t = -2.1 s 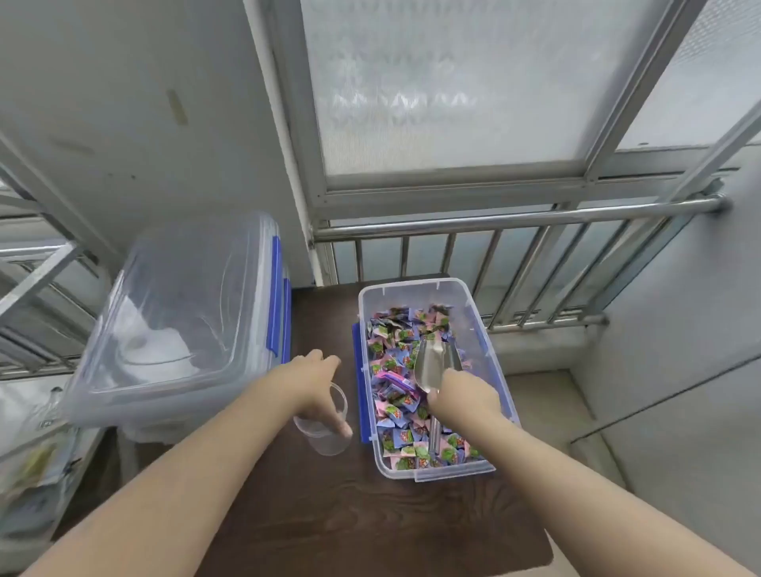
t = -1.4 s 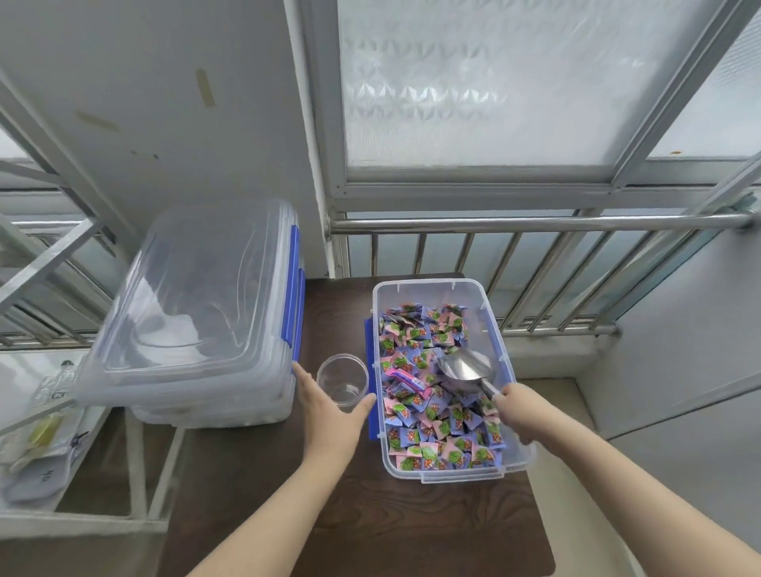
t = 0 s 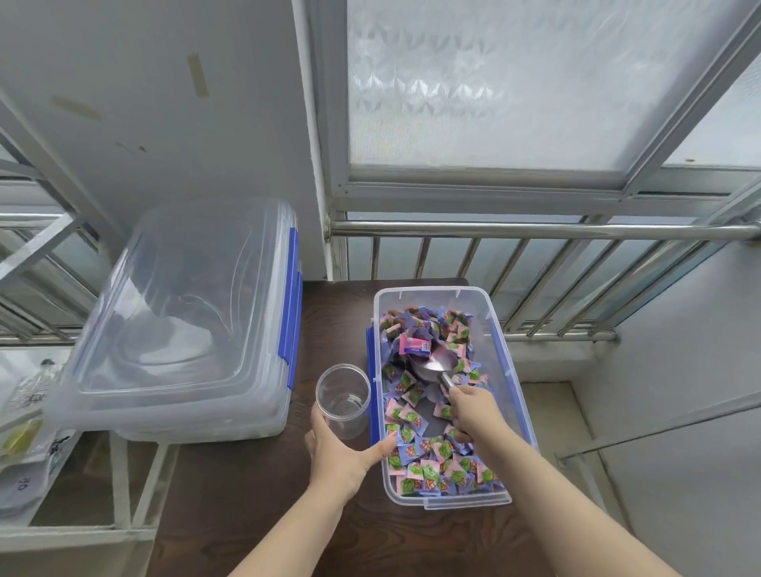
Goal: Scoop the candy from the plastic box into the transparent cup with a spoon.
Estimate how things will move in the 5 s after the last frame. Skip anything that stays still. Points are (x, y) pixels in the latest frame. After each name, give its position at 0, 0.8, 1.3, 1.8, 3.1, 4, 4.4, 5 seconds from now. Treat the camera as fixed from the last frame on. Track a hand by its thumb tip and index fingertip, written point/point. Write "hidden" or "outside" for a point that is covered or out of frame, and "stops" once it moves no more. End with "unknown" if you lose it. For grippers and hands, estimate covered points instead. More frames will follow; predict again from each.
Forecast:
metal scoop: (435, 366) (419, 358) (441, 369) (454, 371) (392, 382) (380, 373) (405, 358) (365, 377)
scoopful of candies with a pink bar: (416, 345) (411, 351) (428, 362) (436, 363) (372, 389) (349, 395) (348, 389) (337, 397)
left hand: (394, 437)/(312, 400) (397, 435)/(311, 399) (364, 415)/(322, 372) (369, 412)/(332, 363) (370, 407)/(334, 361) (366, 411)/(338, 365) (365, 413)/(329, 367) (367, 412)/(331, 367)
right hand: (457, 394)/(453, 404) (434, 388)/(425, 393) (461, 404)/(450, 413) (479, 396)/(477, 421) (422, 369)/(454, 389) (409, 352)/(429, 361) (430, 338)/(457, 348) (395, 365)/(405, 368)

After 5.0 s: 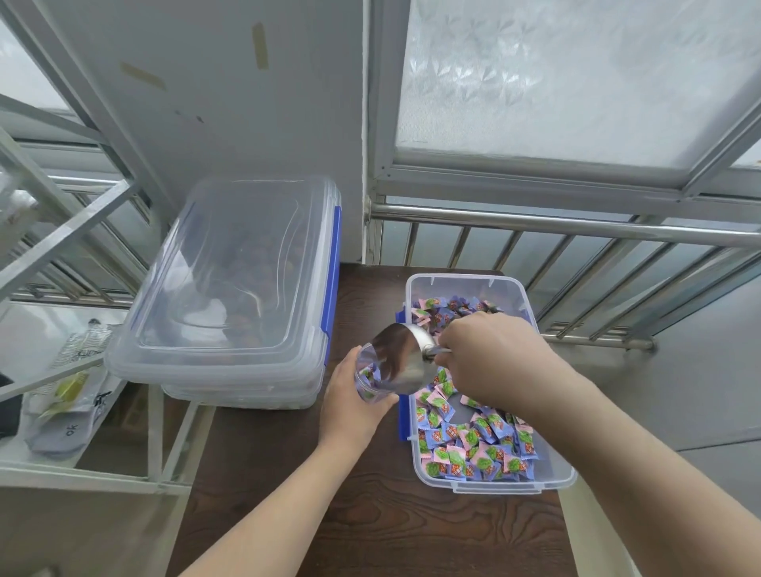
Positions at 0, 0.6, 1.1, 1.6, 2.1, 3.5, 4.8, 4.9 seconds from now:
metal scoop: (407, 357) (513, 419) (479, 400) (447, 351) (462, 354) (423, 378) (503, 442) (502, 438)
scoopful of wrapped candies: hidden hidden hidden (437, 329) (452, 337) (397, 379) (372, 376) (372, 376)
left hand: (399, 394)/(366, 347) (403, 417)/(383, 407) (421, 429)/(417, 398) (422, 429)/(417, 400) (382, 430)/(342, 398) (398, 407)/(369, 351) (428, 427)/(407, 392) (426, 431)/(415, 392)
right hand: (438, 349)/(448, 352) (543, 423)/(567, 455) (492, 420)/(508, 445) (447, 375)/(440, 384) (470, 391)/(460, 399) (445, 372)/(476, 407) (520, 472)/(521, 476) (520, 465)/(518, 466)

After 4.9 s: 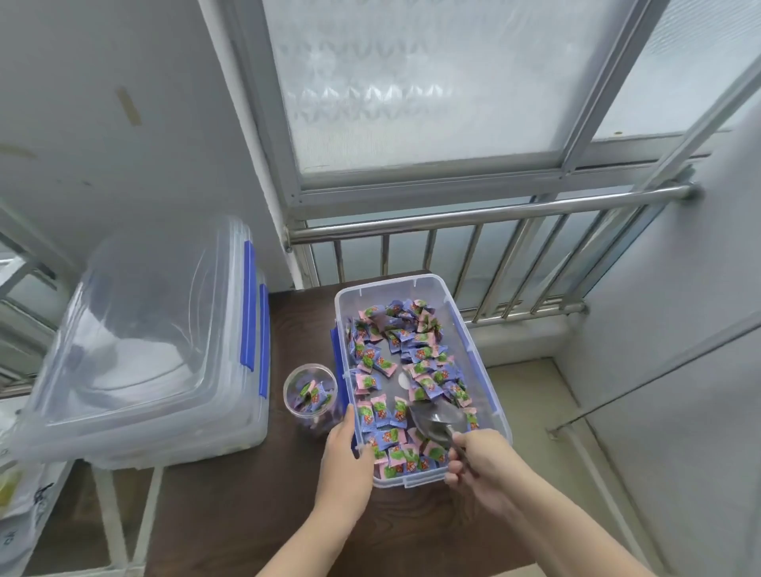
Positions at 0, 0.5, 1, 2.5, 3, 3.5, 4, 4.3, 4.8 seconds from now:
metal scoop: (438, 424) (420, 353) (408, 357) (333, 375) (345, 352) (434, 404) (394, 349) (385, 345) (395, 345)
scoopful of wrapped candies: hidden (412, 350) (401, 348) (314, 395) stops
left hand: (369, 436)/(354, 401) (369, 443)/(351, 402) (357, 444)/(340, 416) (336, 414)/(301, 376) (333, 415)/(285, 373) (365, 423)/(354, 398) (367, 433)/(356, 402) (366, 432)/(351, 400) (332, 447)/(313, 433)
right hand: (458, 444)/(454, 446) (431, 377)/(425, 389) (422, 394)/(410, 391) (361, 354)/(385, 377) (375, 327)/(400, 349) (457, 410)/(467, 426) (402, 367)/(393, 382) (386, 375)/(385, 377) (410, 375)/(400, 383)

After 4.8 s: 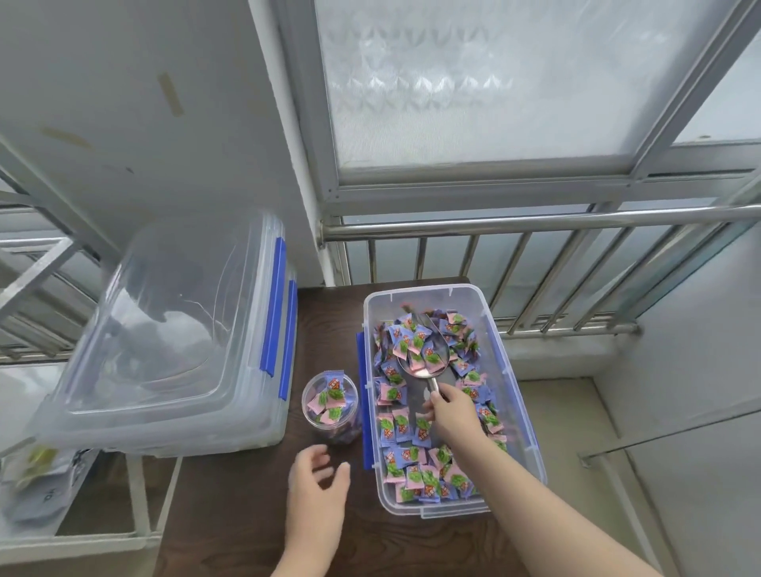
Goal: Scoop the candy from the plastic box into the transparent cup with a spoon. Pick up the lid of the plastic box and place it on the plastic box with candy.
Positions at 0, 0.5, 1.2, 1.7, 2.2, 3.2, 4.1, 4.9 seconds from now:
metal scoop: (423, 359) (436, 386) (361, 394) (364, 382) (360, 395) (454, 374) (443, 396) (443, 396)
scoopful of wrapped candies: (417, 347) (423, 380) (323, 410) (328, 399) (321, 403) (330, 402) stops
left hand: (347, 463)/(330, 446) (362, 423)/(319, 378) (354, 429)/(315, 377) (351, 425)/(309, 375) (347, 427)/(311, 376) (351, 433)/(317, 378) (310, 370)/(300, 325) (120, 319)/(106, 330)
right hand: (437, 393)/(425, 401) (465, 425)/(452, 438) (371, 381)/(404, 411) (385, 362)/(423, 396) (380, 388)/(392, 417) (463, 421)/(461, 420) (408, 363)/(403, 375) (199, 324)/(253, 282)

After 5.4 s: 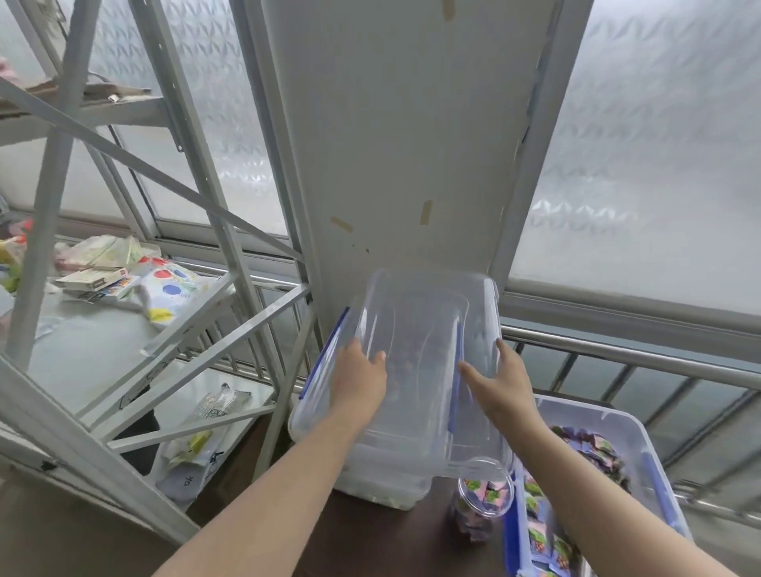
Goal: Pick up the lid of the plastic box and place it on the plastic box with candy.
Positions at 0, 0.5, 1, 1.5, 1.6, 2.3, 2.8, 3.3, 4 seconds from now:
clear plastic box lid: (426, 371) (613, 471) (625, 533) (616, 524) (613, 524) (615, 540) stops
left hand: (379, 349)/(355, 337) (556, 438)/(517, 405) (562, 510)/(524, 471) (550, 507)/(523, 471) (550, 507)/(522, 472) (557, 529)/(529, 486) (567, 532)/(512, 512) (559, 537)/(516, 504) (557, 535)/(516, 500)
right hand: (460, 363)/(497, 337) (654, 481)/(685, 461) (674, 545)/(701, 516) (670, 534)/(688, 504) (668, 535)/(687, 507) (690, 559)/(706, 555) (687, 552)/(704, 560) (689, 553)/(705, 562) (695, 558)/(701, 565)

